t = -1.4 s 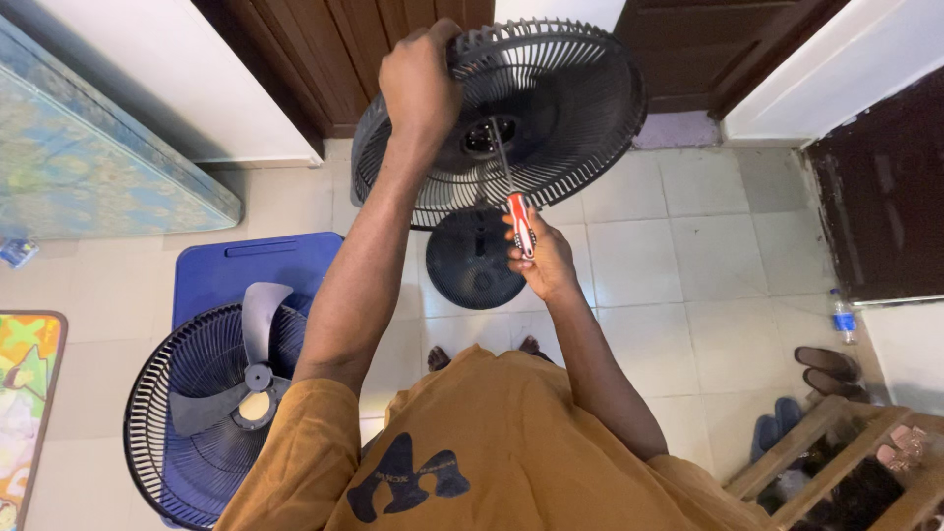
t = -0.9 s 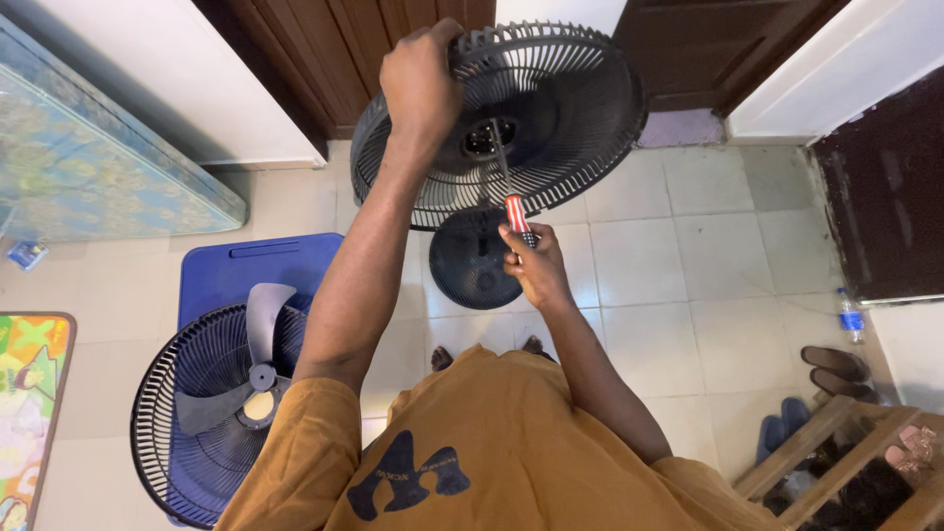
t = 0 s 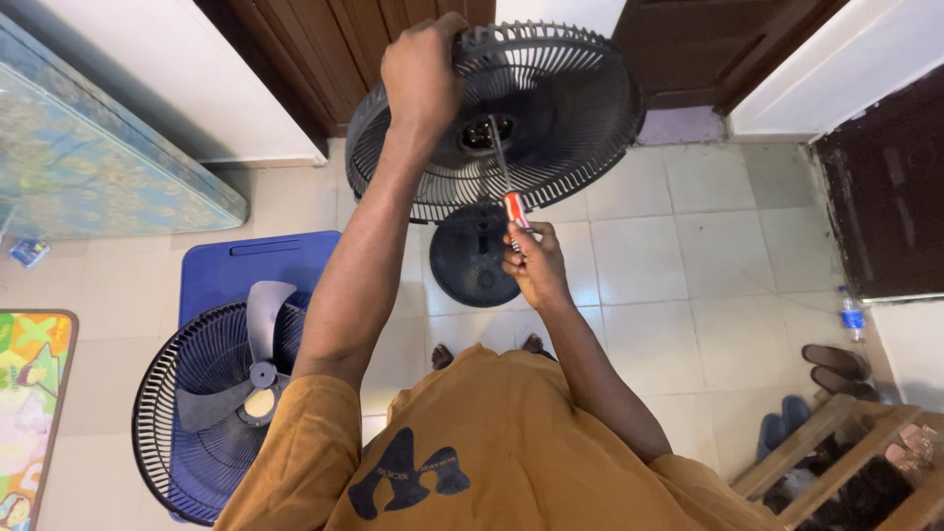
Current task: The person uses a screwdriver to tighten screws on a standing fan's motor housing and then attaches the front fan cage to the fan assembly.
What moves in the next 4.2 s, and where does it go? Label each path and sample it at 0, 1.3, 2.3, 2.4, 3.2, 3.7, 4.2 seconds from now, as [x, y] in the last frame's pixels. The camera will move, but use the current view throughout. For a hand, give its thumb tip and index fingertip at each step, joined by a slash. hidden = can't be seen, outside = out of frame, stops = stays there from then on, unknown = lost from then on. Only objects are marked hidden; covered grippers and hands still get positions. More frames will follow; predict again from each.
left hand: [443, 54]/[462, 27] [446, 57]/[461, 31] [442, 63]/[456, 37] [442, 66]/[456, 38] [441, 74]/[454, 38] [460, 132]/[439, 101] [513, 201]/[519, 207]
right hand: [517, 225]/[523, 225] [527, 224]/[528, 229] [526, 221]/[527, 231] [537, 218]/[510, 234] [533, 221]/[533, 232] [534, 217]/[534, 226] [546, 217]/[519, 226]

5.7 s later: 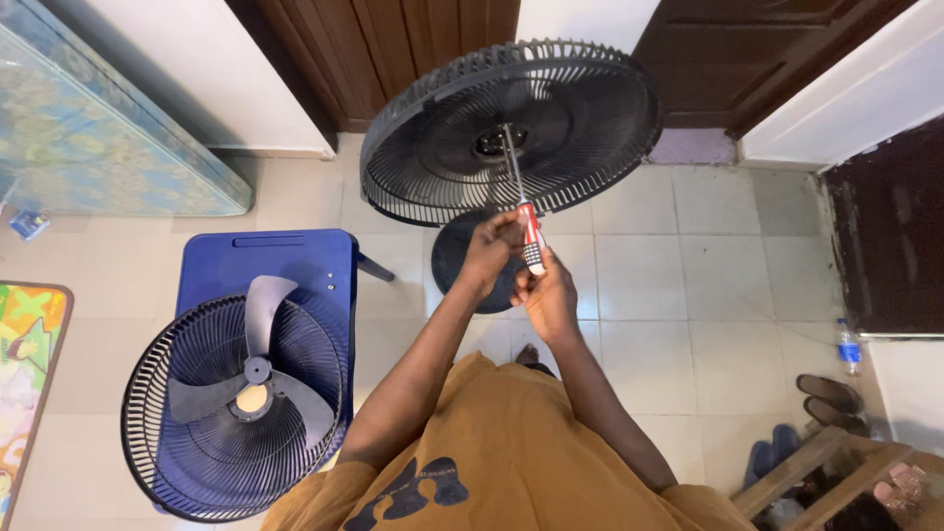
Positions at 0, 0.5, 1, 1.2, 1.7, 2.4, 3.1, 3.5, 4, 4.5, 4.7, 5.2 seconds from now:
screwdriver with red and white flag-pattern handle: [525, 204] [525, 206] [524, 206] [523, 204] [524, 207] [522, 215] [505, 263] [455, 281] [351, 299] [296, 280] [288, 274] [266, 265]
left hand: [526, 222]/[531, 218] [524, 219]/[519, 218] [525, 224]/[529, 218] [526, 224]/[524, 215] [523, 227]/[528, 222] [518, 229]/[526, 228] [503, 282]/[509, 274] [452, 300]/[457, 297] [339, 329]/[342, 320] [277, 331]/[282, 328] [279, 328]/[286, 326] [300, 334]/[306, 330]
right hand: [551, 249]/[529, 257] [540, 258]/[535, 260] [520, 263]/[540, 255] [523, 256]/[537, 252] [520, 260]/[539, 248] [514, 264]/[530, 257] [505, 302]/[509, 284] [462, 308]/[456, 300] [358, 322]/[364, 317] [302, 295]/[305, 292] [292, 285]/[296, 280] [274, 273]/[277, 265]

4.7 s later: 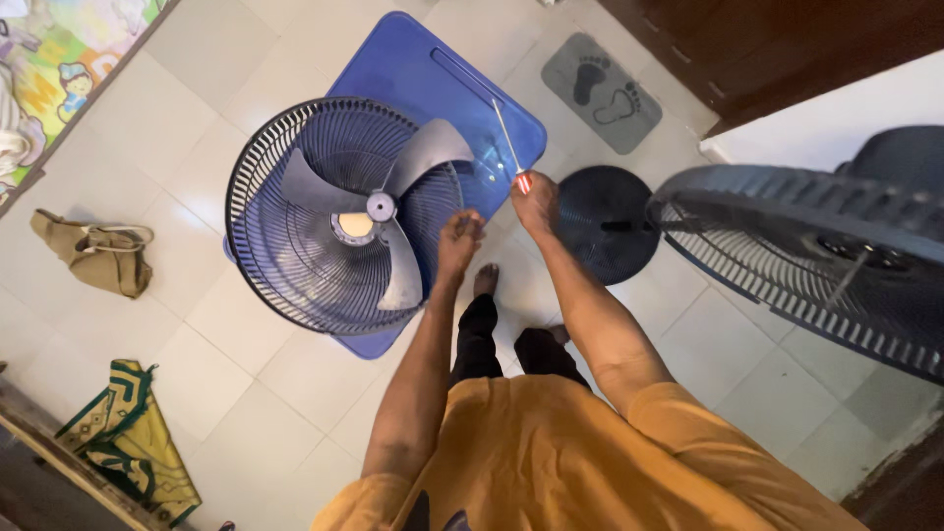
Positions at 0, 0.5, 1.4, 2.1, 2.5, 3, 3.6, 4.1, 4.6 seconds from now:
screwdriver with red and white flag-pattern handle: [519, 168] [492, 129] [566, 226] [745, 435] [773, 488] [798, 512] outside [767, 496] [831, 452]
small silver screw: hidden hidden [528, 233] [646, 299] [681, 282] [691, 299] [673, 312] [688, 304] [812, 282]
left hand: [477, 218]/[477, 214] [483, 231]/[485, 226] [530, 239]/[539, 237] [710, 370]/[719, 353] [750, 371]/[761, 368] [785, 397]/[793, 394] [774, 416]/[780, 408] [791, 414]/[820, 396] [798, 343]/[798, 335]
right hand: [515, 183]/[520, 180] [494, 146]/[502, 139] [537, 247]/[542, 243] [719, 468]/[733, 431] [763, 529]/[780, 485] outside/[802, 502] outside [759, 527]/[767, 516] [809, 473]/[820, 471]

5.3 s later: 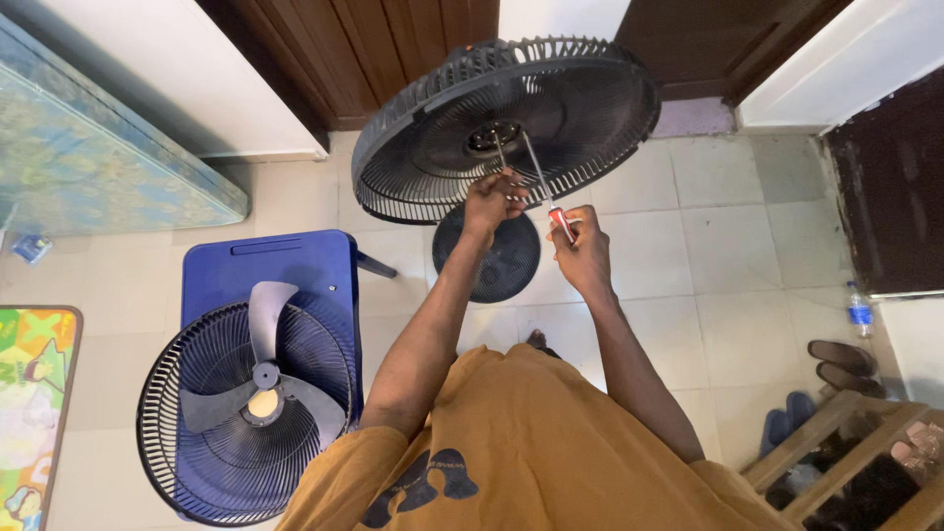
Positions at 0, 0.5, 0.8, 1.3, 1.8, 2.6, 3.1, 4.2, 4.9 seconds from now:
screwdriver with red and white flag-pattern handle: [552, 204] [551, 200] [549, 199] [557, 200] [547, 200] [542, 196] [544, 196] [530, 203] [526, 206]
left hand: [507, 178]/[519, 178] [509, 175]/[521, 178] [510, 174]/[522, 180] [535, 198]/[541, 197] [547, 189]/[550, 193] [538, 190]/[539, 192] [539, 195]/[547, 193] [498, 162]/[505, 177] [494, 161]/[500, 176]
right hand: [553, 223]/[567, 218] [555, 221]/[567, 216] [551, 214]/[562, 216] [575, 216]/[566, 217] [565, 225]/[557, 230] [558, 234]/[561, 234] [547, 235]/[565, 228] [525, 231]/[542, 223] [540, 229]/[522, 237]

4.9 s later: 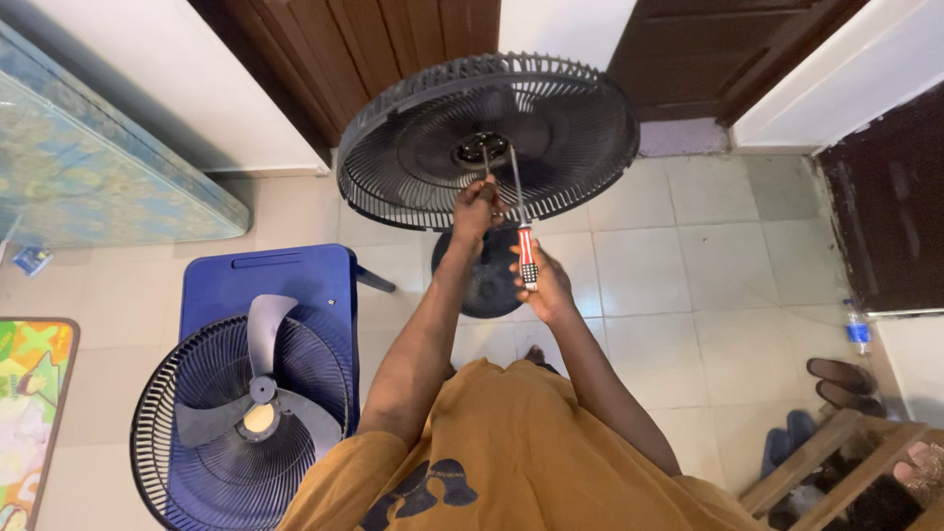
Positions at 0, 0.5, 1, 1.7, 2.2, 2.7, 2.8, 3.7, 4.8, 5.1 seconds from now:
screwdriver with red and white flag-pattern handle: [524, 223] [523, 221] [537, 213] [539, 210] [542, 212] [544, 214] [541, 213] [526, 217] [529, 218] [544, 199]
left hand: [492, 180]/[497, 194] [502, 188]/[508, 200] [541, 217]/[542, 221] [544, 207]/[546, 211] [547, 206]/[551, 212] [510, 183]/[514, 194] [495, 177]/[504, 185] [484, 174]/[489, 181] [490, 192]/[494, 179] [489, 186]/[493, 178]
right hand: [537, 245]/[519, 254] [535, 239]/[515, 253] [549, 240]/[553, 243] [542, 245]/[556, 242] [570, 234]/[558, 238] [564, 236]/[554, 239] [562, 235]/[552, 239] [534, 238]/[536, 237] [532, 236]/[541, 232] [549, 216]/[558, 211]

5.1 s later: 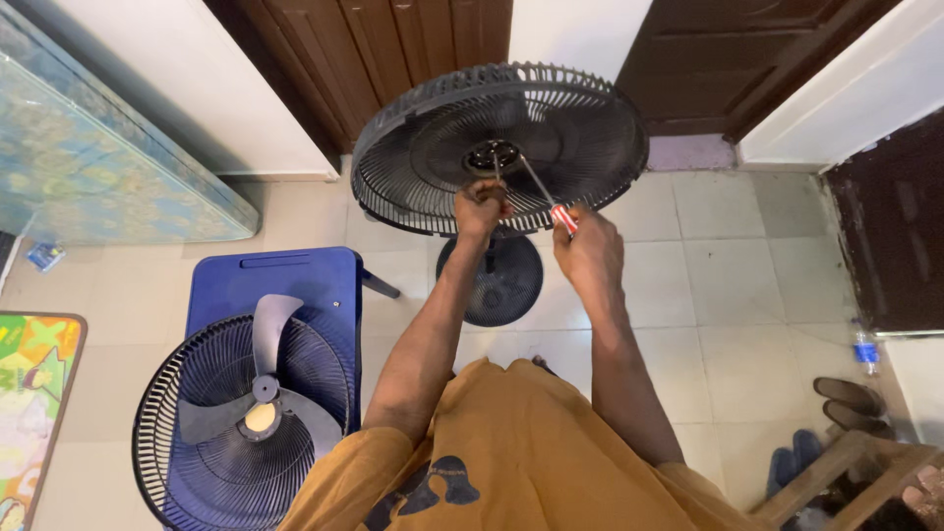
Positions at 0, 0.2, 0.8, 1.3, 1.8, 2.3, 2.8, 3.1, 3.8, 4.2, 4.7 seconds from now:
screwdriver with red and white flag-pattern handle: [555, 207] [558, 197] [550, 212] [530, 227] [532, 227] [535, 227] [539, 232] [539, 228] [544, 235] [545, 234] [551, 231]
black standing fan head with rear cage: [499, 150] [498, 150] [497, 152] [493, 152] [496, 154] [494, 161] [496, 164] [500, 159] [512, 174] stops
left hand: [499, 192]/[504, 185] [500, 190]/[504, 183] [496, 195]/[503, 185] [496, 192]/[501, 186] [499, 196]/[503, 186] [502, 192]/[494, 178] [496, 186]/[503, 188] [498, 181]/[507, 182] [607, 111]/[606, 14] [543, 122]/[569, 80] [515, 101]/[536, 63]
right hand: [559, 223]/[568, 219] [565, 215]/[576, 203] [557, 225]/[566, 228] [525, 245]/[537, 242] [532, 249]/[535, 235] [532, 238]/[538, 234] [535, 245]/[542, 243] [539, 243]/[543, 242] [541, 253]/[544, 244] [542, 255]/[550, 241] [551, 259]/[559, 234]

